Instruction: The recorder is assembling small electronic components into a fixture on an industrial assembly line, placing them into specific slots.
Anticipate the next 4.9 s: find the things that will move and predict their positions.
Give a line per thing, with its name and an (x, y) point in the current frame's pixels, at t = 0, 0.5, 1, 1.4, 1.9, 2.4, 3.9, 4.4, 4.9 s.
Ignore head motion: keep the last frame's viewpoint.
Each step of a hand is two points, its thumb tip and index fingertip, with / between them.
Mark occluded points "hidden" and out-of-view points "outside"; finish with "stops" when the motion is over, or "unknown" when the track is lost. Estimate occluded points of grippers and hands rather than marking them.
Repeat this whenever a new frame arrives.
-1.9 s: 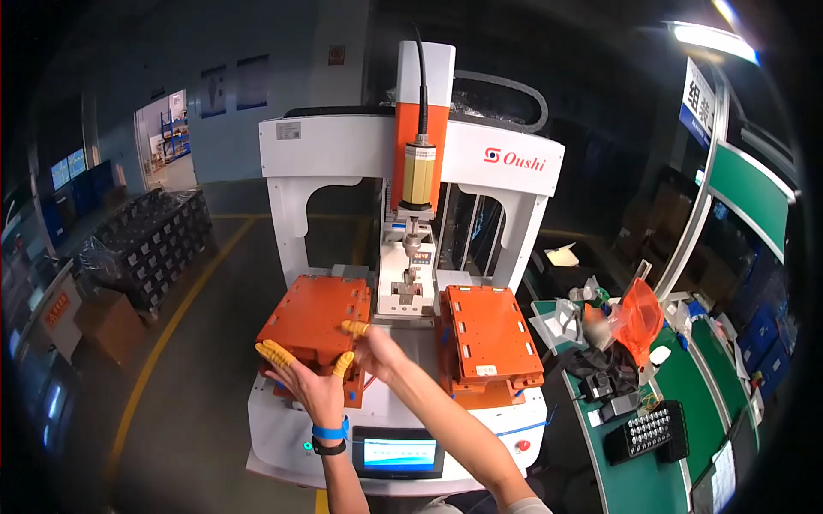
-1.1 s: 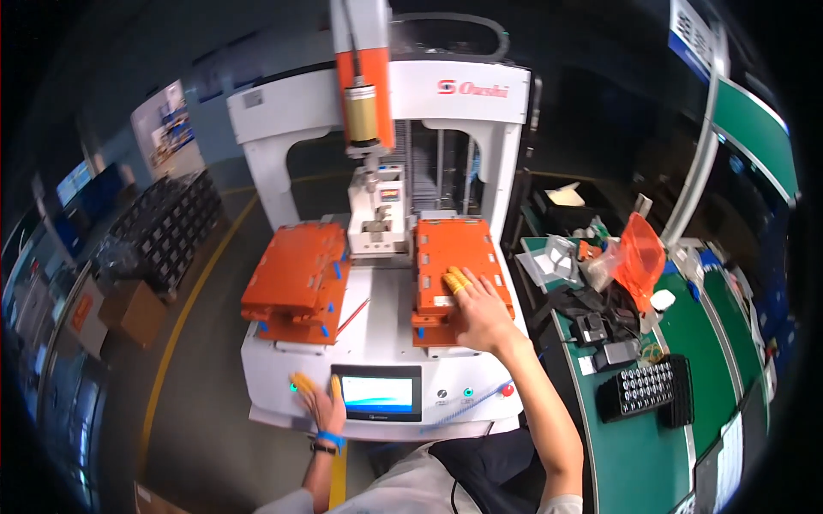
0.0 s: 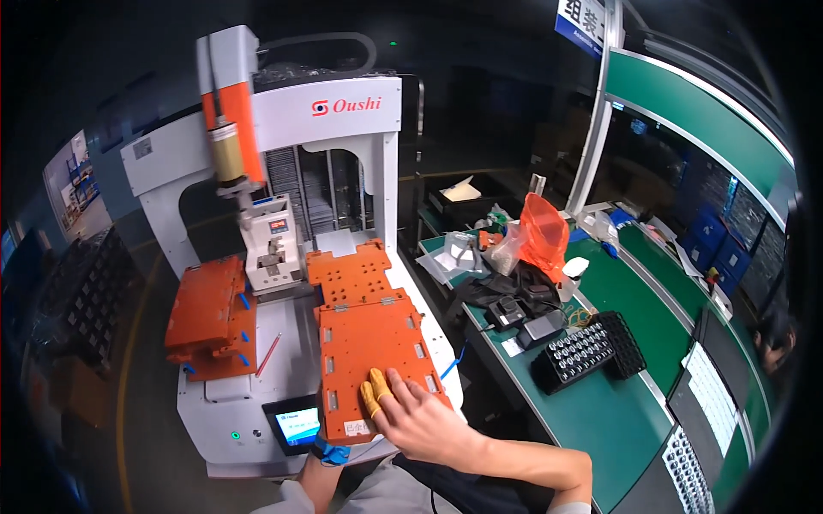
orange hinged fixture with white label: (377, 366) (426, 371) (580, 466) (602, 465) (622, 427) (627, 429) (646, 412) stops
white square board with black lens: hidden hidden hidden hidden hidden hidden (644, 441) (651, 479) outside
white square board with black lens: hidden hidden hidden hidden hidden (633, 453) (633, 453) (642, 471) (641, 510)
left hand: (351, 394)/(363, 365) (395, 376)/(425, 363) (554, 433)/(576, 448) (580, 435)/(600, 453) (578, 445)/(580, 424) (575, 453)/(578, 432) (568, 455)/(579, 437) stops
right hand: (391, 423)/(378, 394) (428, 444)/(413, 414) (542, 502)/(563, 471) (569, 493)/(600, 457) (588, 453)/(614, 430) (655, 420)/(667, 411) (646, 450)/(644, 458) (665, 455)/(664, 462) outside

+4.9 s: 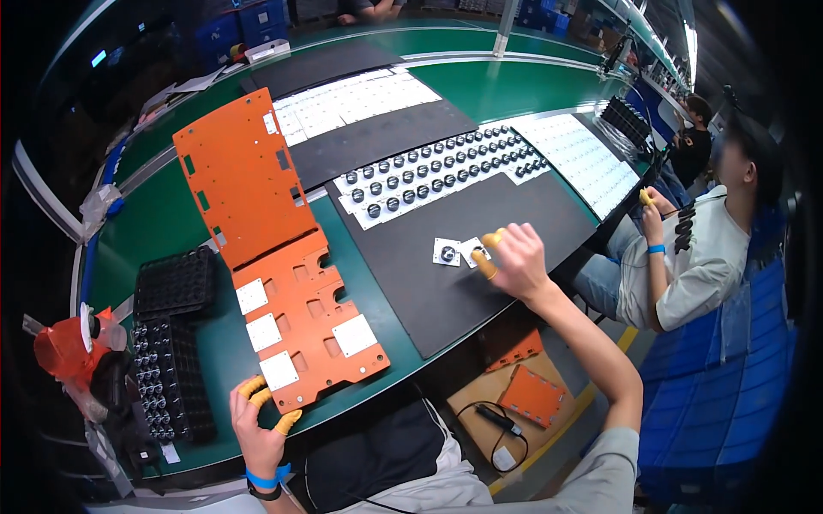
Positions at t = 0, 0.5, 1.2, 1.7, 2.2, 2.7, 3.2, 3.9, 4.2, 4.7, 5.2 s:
white square board with black lens: (476, 253) (516, 200) (513, 180) stops
white square board with black lens: (447, 253) (447, 253) (447, 253) (450, 254) (479, 204) (492, 195) (504, 184) stops
white square board with black lens: (354, 335) (354, 335) (354, 335) (354, 335) (354, 335) (354, 335) (354, 335) (354, 334) (357, 335) (425, 271) (506, 241)
white square board with black lens: (279, 370) (279, 370) (279, 370) (279, 370) (279, 370) (279, 370) (279, 370) (282, 367) (280, 367) (376, 358) (417, 290)
left hand: (302, 412)/(274, 392) (307, 413)/(275, 392) (307, 415)/(273, 395) (308, 416)/(274, 394) (311, 415)/(276, 394) (309, 413)/(275, 392) (310, 413)/(276, 392) (272, 379)/(266, 382) (276, 367)/(267, 376) (358, 363)/(346, 348) (406, 302)/(397, 294)
right hand: (472, 254)/(491, 246) (518, 202)/(519, 190) (516, 183)/(514, 170) (451, 255)/(470, 247) (480, 209)/(488, 196) (497, 195)/(501, 185) (506, 186)/(510, 178) (365, 334)/(384, 332) (359, 331)/(383, 343) (427, 277)/(430, 266) (522, 248)/(513, 230)

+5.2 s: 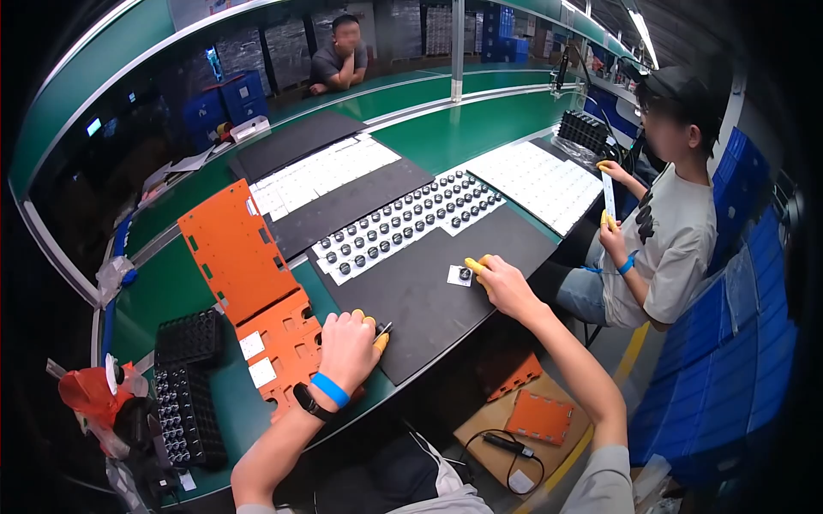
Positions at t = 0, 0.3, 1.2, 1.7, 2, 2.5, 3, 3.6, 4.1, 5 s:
white square board with black lens: (460, 275) (456, 273) (446, 233) (437, 229) stops
white square board with black lens: (383, 329) (388, 310) (400, 316) (399, 311) (389, 307) (430, 255) (435, 256) (443, 239) stops
left hand: (376, 340)/(367, 334) (383, 318)/(373, 312) (401, 324)/(388, 312) (395, 320)/(385, 309) (386, 304)/(371, 299) (367, 311)/(360, 315) (373, 316)/(364, 319) (371, 313)/(362, 314) (369, 316)/(359, 318) (251, 360)/(243, 354)
right hand: (480, 278)/(468, 264) (461, 278)/(463, 262) (449, 232)/(454, 220) (417, 262)/(419, 244) (407, 299)/(411, 292) (429, 258)/(436, 242) (430, 249)/(439, 241) (439, 240)/(447, 228) (437, 240)/(442, 229) (444, 231)/(448, 225)

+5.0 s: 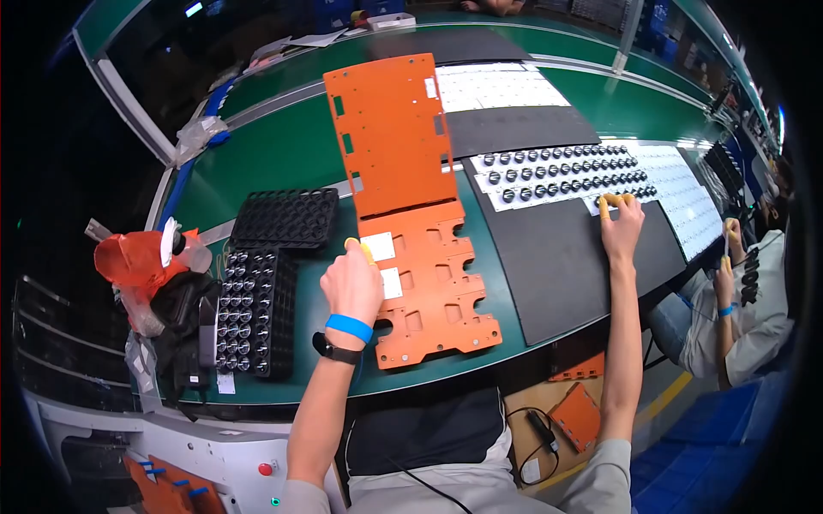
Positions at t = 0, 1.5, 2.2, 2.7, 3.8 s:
white square board with black lens: (388, 283) (518, 273) (534, 287) (516, 257) (574, 208)
white square board with black lens: (377, 247) (569, 218) (586, 210) (586, 198) hidden
left hand: (361, 263)/(352, 254) (524, 248)/(536, 257) (523, 250)/(539, 248) (520, 228)/(539, 233) (516, 211)/(543, 234)
right hand: (602, 201)/(608, 197) (569, 226)/(577, 220) (583, 213)/(590, 203) (538, 235)/(552, 219) (570, 213)/(579, 199)

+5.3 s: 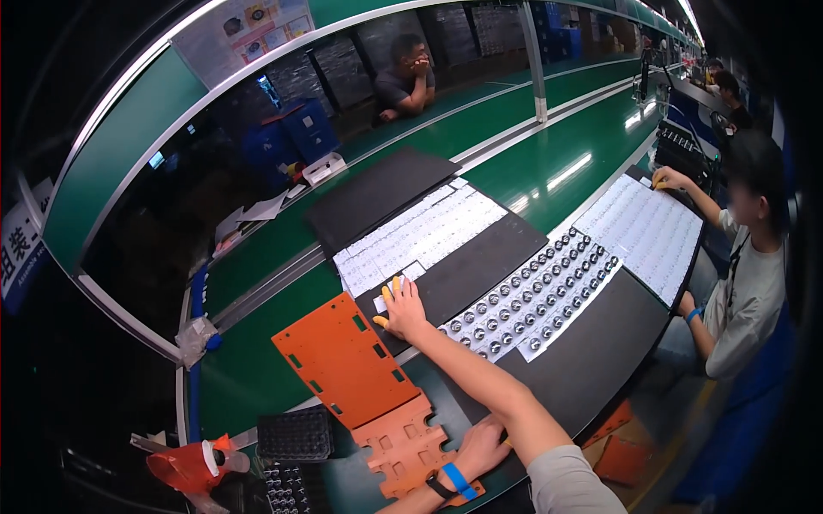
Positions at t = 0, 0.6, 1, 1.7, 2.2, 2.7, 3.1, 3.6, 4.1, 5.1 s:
flat white square circuit board: (413, 272) (412, 283) hidden hidden (438, 385) (447, 394) (444, 402) hidden hidden hidden
flat white square circuit board: (383, 302) (382, 309) hidden hidden (412, 332) (427, 323) (435, 353) (446, 406) (446, 400) hidden
flat white square circuit board: (397, 287) (396, 295) (396, 318) (394, 310) (400, 314) (400, 314) (400, 314) (413, 305) (420, 394) (446, 405)
left hand: (508, 439)/(509, 423) (509, 438)/(508, 424) (509, 429)/(508, 414) (447, 394)/(464, 385) (426, 371)/(454, 373) (431, 377)/(459, 387) (426, 372)/(458, 370) (439, 373)/(445, 395) (415, 372)/(452, 363) (449, 375)/(460, 391)
right hand: (373, 318)/(384, 287) (380, 313)/(396, 287) (400, 319)/(403, 311) (403, 298)/(405, 296) (429, 341)/(430, 334) (429, 312)/(433, 308) (433, 361)/(434, 352) (427, 302)/(423, 300) (439, 385)/(441, 377) (436, 274)/(451, 254)

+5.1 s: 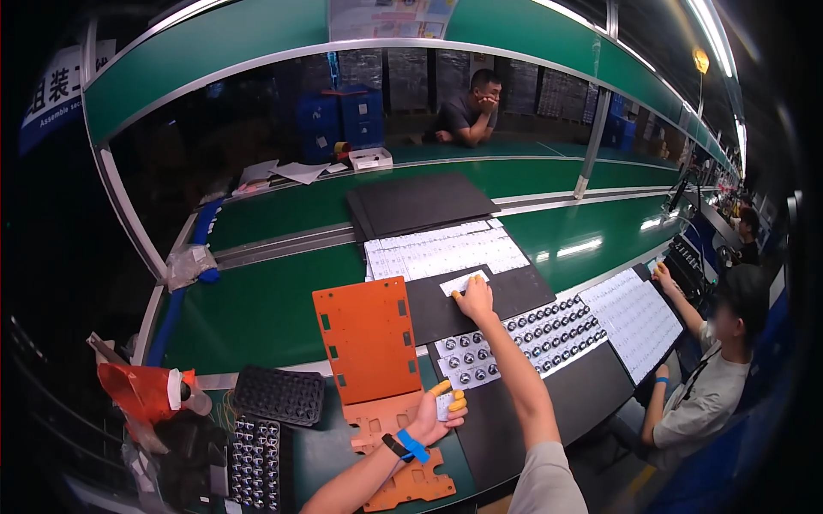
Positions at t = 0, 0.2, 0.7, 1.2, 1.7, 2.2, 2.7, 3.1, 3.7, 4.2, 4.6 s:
flat white square circuit board: (450, 288) (436, 311) (428, 323) (447, 398) (444, 407) hidden hidden hidden hidden hidden hidden
flat white square circuit board: (464, 281) (448, 301) (438, 310) (431, 310) (437, 312) (443, 394) (444, 408) (444, 411) hidden hidden hidden
flat white square circuit board: (480, 276) (461, 291) (449, 298) (446, 297) (446, 297) (446, 297) (449, 295) (462, 309) (446, 411) (458, 409) (455, 413)
left hand: (447, 382)/(453, 398) (447, 381)/(454, 396) (445, 377)/(459, 392) (432, 372)/(457, 379) (445, 375)/(456, 399) (429, 370)/(462, 379) (435, 369)/(446, 403) (445, 387)/(455, 390) (453, 381)/(463, 397) stops
right hand: (450, 293)/(468, 280) (441, 315)/(453, 299) (439, 325)/(439, 317) (445, 367)/(445, 360) (450, 314)/(449, 313) (454, 383)/(454, 378) (460, 308)/(456, 303) (467, 314)/(468, 312) (466, 461)/(471, 453) (389, 512)/(386, 510) outside/(383, 512)

